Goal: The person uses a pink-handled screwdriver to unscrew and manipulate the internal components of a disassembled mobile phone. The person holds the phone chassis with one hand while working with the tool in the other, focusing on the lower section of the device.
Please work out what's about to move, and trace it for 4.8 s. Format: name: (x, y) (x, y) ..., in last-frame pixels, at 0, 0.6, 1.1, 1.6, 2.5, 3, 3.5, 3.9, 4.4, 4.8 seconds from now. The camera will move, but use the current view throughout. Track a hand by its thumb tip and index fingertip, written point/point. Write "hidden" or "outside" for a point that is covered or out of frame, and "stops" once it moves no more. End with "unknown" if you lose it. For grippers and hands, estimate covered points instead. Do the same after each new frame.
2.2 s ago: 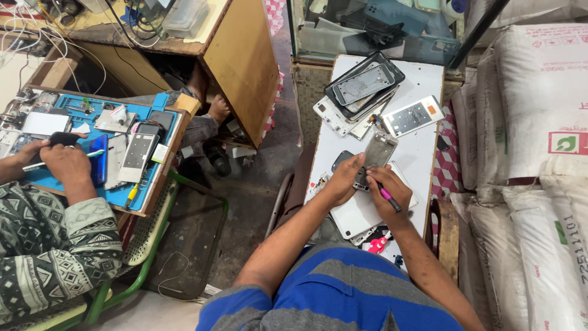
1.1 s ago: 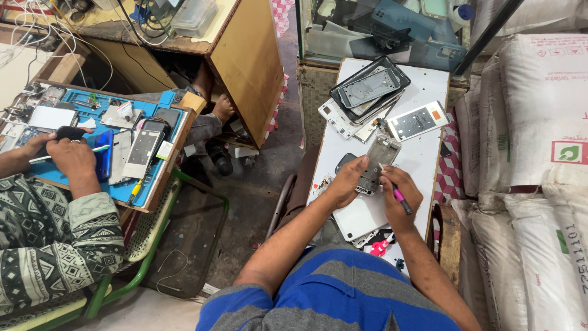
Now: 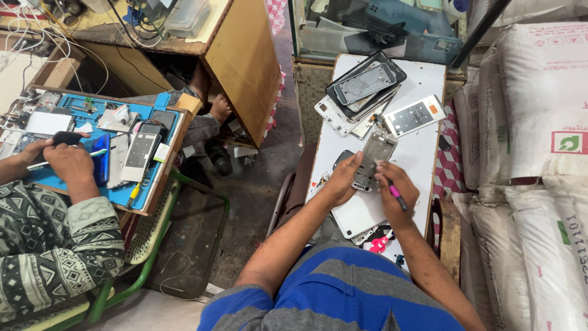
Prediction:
gray metal phone chassis: (374, 161) (367, 156) (372, 160) (375, 167) (363, 166) (362, 170) (365, 175) (372, 184) (374, 188) (376, 177)
pink-handled screwdriver: (393, 190) (382, 191) (397, 187) (400, 192) (382, 197) (389, 198) (406, 202) (413, 197) (414, 193) (416, 192)
left hand: (356, 153)/(372, 158) (350, 150)/(368, 156) (358, 152)/(372, 157) (364, 159)/(379, 159) (357, 162)/(368, 151) (357, 163)/(370, 151) (357, 159)/(376, 155) (360, 159)/(384, 170) (362, 159)/(388, 174) (350, 154)/(382, 164)
right hand: (378, 175)/(378, 168) (368, 175)/(369, 170) (385, 170)/(387, 164) (385, 175)/(389, 167) (363, 182)/(366, 176) (372, 181)/(375, 174) (395, 195)/(400, 171) (408, 189)/(404, 175) (403, 181)/(402, 178) (406, 180)/(406, 178)

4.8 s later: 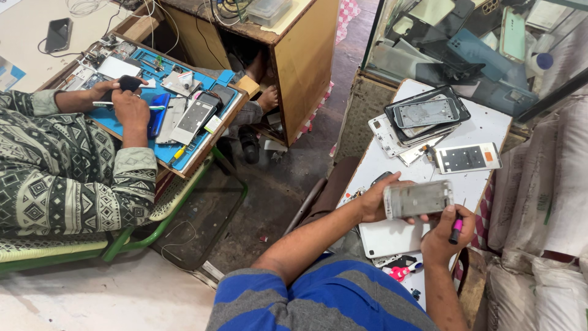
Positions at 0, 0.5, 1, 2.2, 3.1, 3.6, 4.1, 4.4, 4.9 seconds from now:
gray metal phone chassis: (419, 200) (420, 183) (414, 180) (394, 175) (398, 175) (398, 175) (403, 178) stops
pink-handled screwdriver: (458, 224) (452, 221) (443, 219) (440, 220) (435, 229) (437, 231) (445, 231) stops
left hand: (398, 170)/(428, 188) (389, 170)/(423, 182) (403, 187)/(414, 196) (404, 176)/(413, 162) (407, 177)/(421, 167) (408, 177)/(422, 167) (412, 181)/(425, 174) stops
right hand: (451, 210)/(450, 209) (442, 206)/(441, 207) (432, 203)/(432, 208) (431, 204)/(427, 202) (427, 209)/(418, 202) (431, 209)/(419, 205) (441, 210)/(429, 204) stops

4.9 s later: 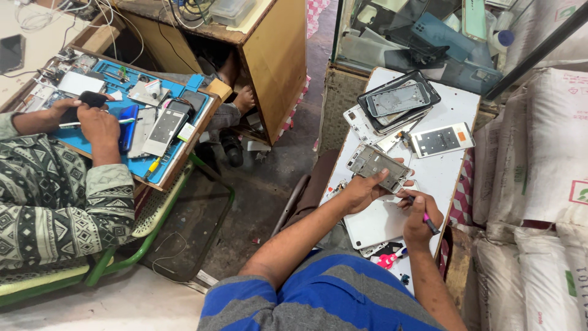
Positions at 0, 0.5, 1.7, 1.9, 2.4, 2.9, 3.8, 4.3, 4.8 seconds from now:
gray metal phone chassis: (379, 168) (379, 168) (378, 168) (379, 169) (378, 167) (379, 168) (398, 177) (393, 180) (383, 180)
pink-handled screwdriver: (425, 218) (423, 217) (416, 217) (413, 216) (415, 214) (408, 213) (434, 225) (418, 231) (419, 223)
left hand: (386, 168)/(402, 160) (386, 168)/(402, 161) (387, 169)/(401, 159) (387, 169)/(396, 152) (387, 170)/(399, 155) (389, 171)/(403, 160) (407, 180)/(417, 172) (401, 183)/(414, 173) (392, 180)/(404, 169)
right hand: (420, 197)/(408, 192) (415, 197)/(405, 194) (406, 196)/(396, 194) (405, 196)/(397, 192) (405, 196)/(398, 191) (397, 195)/(396, 189) (415, 201)/(416, 195) (405, 209)/(404, 202) (407, 206)/(404, 201)

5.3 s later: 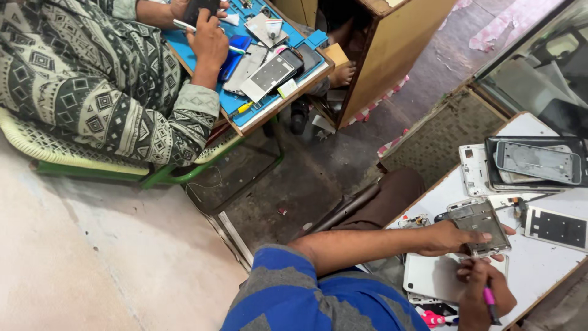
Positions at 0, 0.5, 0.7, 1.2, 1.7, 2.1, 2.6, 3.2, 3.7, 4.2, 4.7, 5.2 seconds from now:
pink-handled screwdriver: (489, 296) (494, 296) (492, 295) (487, 293) (493, 296) (494, 297) (494, 295) (494, 295) (494, 292) (493, 292) (496, 295) (501, 297)
left hand: (489, 238)/(504, 236) (491, 237)/(510, 234) (488, 236)/(504, 233) (493, 239)/(509, 237) (492, 240)/(507, 237) (495, 243)/(509, 239) (493, 243)/(506, 236) (493, 243)/(507, 239) (487, 239)/(498, 241) (485, 239)/(489, 242) (488, 240)/(501, 237) (494, 240)/(509, 237)
right hand: (484, 265)/(475, 265) (487, 264)/(478, 262) (485, 265)/(479, 260) (482, 264)/(474, 259) (485, 266)/(477, 259) (486, 266)/(477, 258) (487, 265)/(478, 258) (486, 264)/(477, 257) (486, 262)/(479, 255) (485, 261)/(479, 255) (489, 265)/(487, 258) (497, 268)/(492, 262)

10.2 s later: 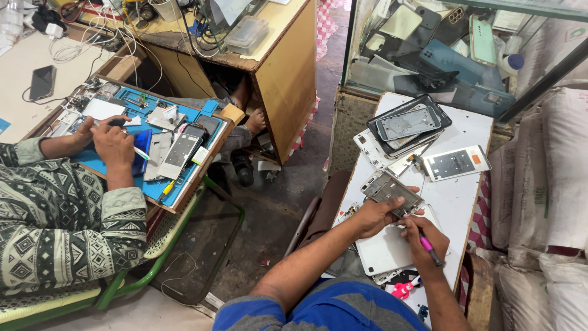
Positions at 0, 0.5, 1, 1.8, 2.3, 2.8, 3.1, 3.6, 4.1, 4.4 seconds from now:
left hand: (402, 197)/(415, 191) (402, 197)/(414, 191) (404, 201)/(416, 193) (403, 200)/(414, 194) (403, 200)/(414, 192) (405, 205)/(413, 197) (405, 205)/(406, 202) stops
right hand: (411, 222)/(406, 218) (412, 220)/(409, 216) (411, 220)/(407, 216) (415, 221)/(410, 217) (414, 220)/(417, 210) (418, 219)/(419, 213) (414, 219)/(414, 213) stops

